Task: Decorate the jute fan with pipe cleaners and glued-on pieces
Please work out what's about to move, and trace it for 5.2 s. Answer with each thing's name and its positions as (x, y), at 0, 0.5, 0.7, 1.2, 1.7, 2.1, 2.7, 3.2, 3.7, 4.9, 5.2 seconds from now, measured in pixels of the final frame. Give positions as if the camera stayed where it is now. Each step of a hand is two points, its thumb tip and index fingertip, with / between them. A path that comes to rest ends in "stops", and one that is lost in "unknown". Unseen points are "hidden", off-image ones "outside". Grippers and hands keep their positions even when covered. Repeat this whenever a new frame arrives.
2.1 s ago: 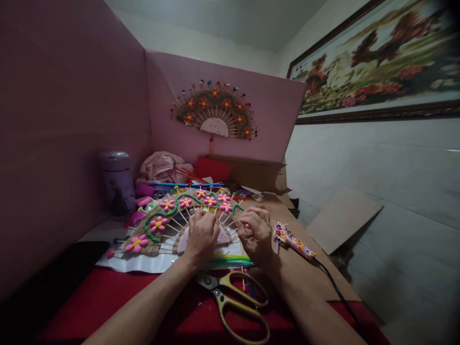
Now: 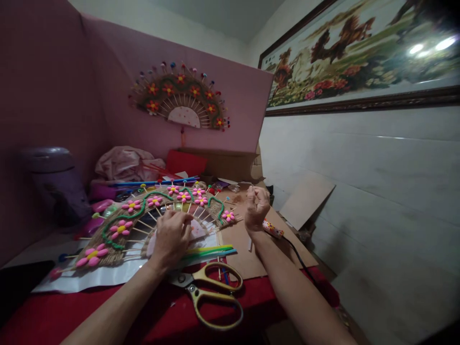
jute fan with pink flowers: (156, 220) (157, 221) (157, 221) (158, 222) (158, 220) (160, 211) (158, 217) (159, 217) (158, 215) (172, 167) (184, 163)
small red cord piece: (251, 189) (252, 190) (249, 190) (244, 193) (240, 194) (241, 194) (239, 195) (238, 195) (241, 194) (212, 197) (214, 194)
left hand: (189, 221)/(193, 221) (193, 227)/(191, 221) (191, 231)/(192, 219) (185, 237)/(193, 220) (184, 237)/(194, 218) (185, 237)/(196, 214) (184, 239)/(193, 218) (182, 241)/(193, 217) (189, 236)/(193, 215) (203, 194)/(207, 170) (210, 191)/(216, 167)
right hand: (253, 189)/(248, 196) (258, 190)/(250, 193) (256, 191)/(247, 194) (250, 192)/(243, 197) (247, 193)/(240, 198) (248, 193)/(241, 197) (246, 195)/(239, 198) (245, 195)/(239, 199) (249, 194)/(241, 197) (207, 210)/(207, 209) (199, 201)/(200, 207)

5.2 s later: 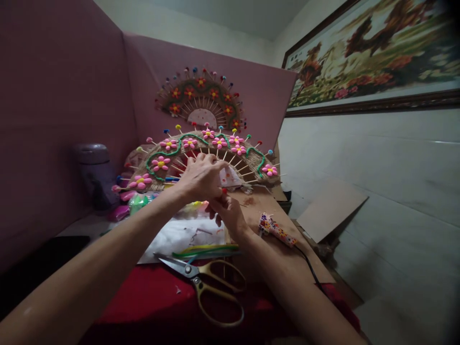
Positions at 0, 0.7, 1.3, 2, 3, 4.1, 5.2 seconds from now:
jute fan with pink flowers: (198, 161) (190, 177) (187, 199) (187, 205) (186, 204) (187, 201) (188, 201)
left hand: (220, 189)/(227, 167) (208, 202)/(219, 182) (208, 219)/(212, 208) (205, 228)/(208, 210) (186, 198)/(186, 205) (188, 200)/(187, 211) (197, 207)/(193, 213)
right hand: (209, 198)/(210, 204) (218, 227)/(215, 232) (198, 225)/(195, 227) (209, 216)/(207, 219) (208, 220)/(208, 227) stops

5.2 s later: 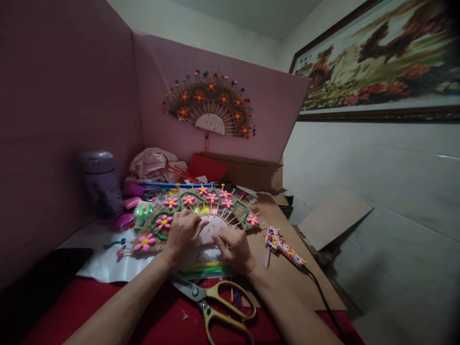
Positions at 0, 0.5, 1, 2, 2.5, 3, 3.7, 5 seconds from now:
thin red pipe cleaner: hidden hidden hidden hidden hidden hidden (194, 169) (218, 227)
left hand: (205, 221)/(201, 227) (212, 241)/(215, 220) (212, 239)/(214, 222) (207, 229)/(206, 233) (189, 173)/(192, 175) (193, 176)/(189, 174) (183, 164)/(184, 165) (213, 228)/(211, 233)
right hand: (215, 237)/(214, 244) (218, 234)/(217, 240) (218, 234)/(217, 241) (217, 235)/(218, 245) (216, 238)/(215, 246) (215, 240)/(213, 247) (216, 238)/(215, 246) (223, 231)/(219, 230)

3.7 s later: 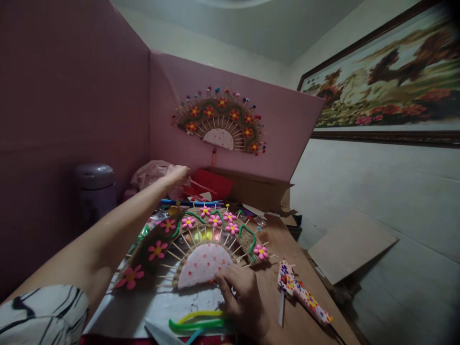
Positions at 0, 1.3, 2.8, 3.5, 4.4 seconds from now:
jute fan with pink flowers: (195, 239) (197, 248) stops
thin red pipe cleaner: (199, 185) (223, 262) (220, 275) stops
left hand: (187, 179)/(188, 180) (216, 262)/(213, 267) (219, 282)/(216, 289) stops
right hand: (219, 278)/(218, 289) (228, 268)/(224, 265) (227, 274)/(223, 277) stops

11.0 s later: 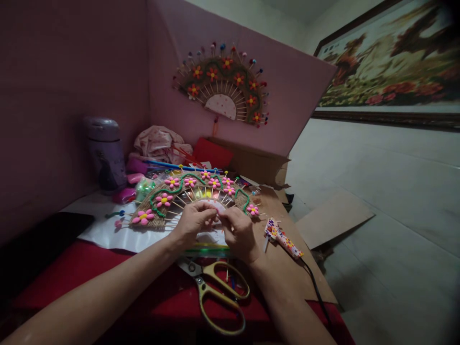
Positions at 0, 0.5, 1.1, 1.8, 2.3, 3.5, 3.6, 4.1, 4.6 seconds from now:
left hand: (220, 211)/(217, 214) (222, 221)/(214, 225) (222, 213)/(220, 218) (224, 212)/(220, 219) (223, 216)/(218, 220) (221, 210)/(217, 214) (221, 210)/(216, 214) (224, 215)/(221, 219) (222, 212)/(222, 214)

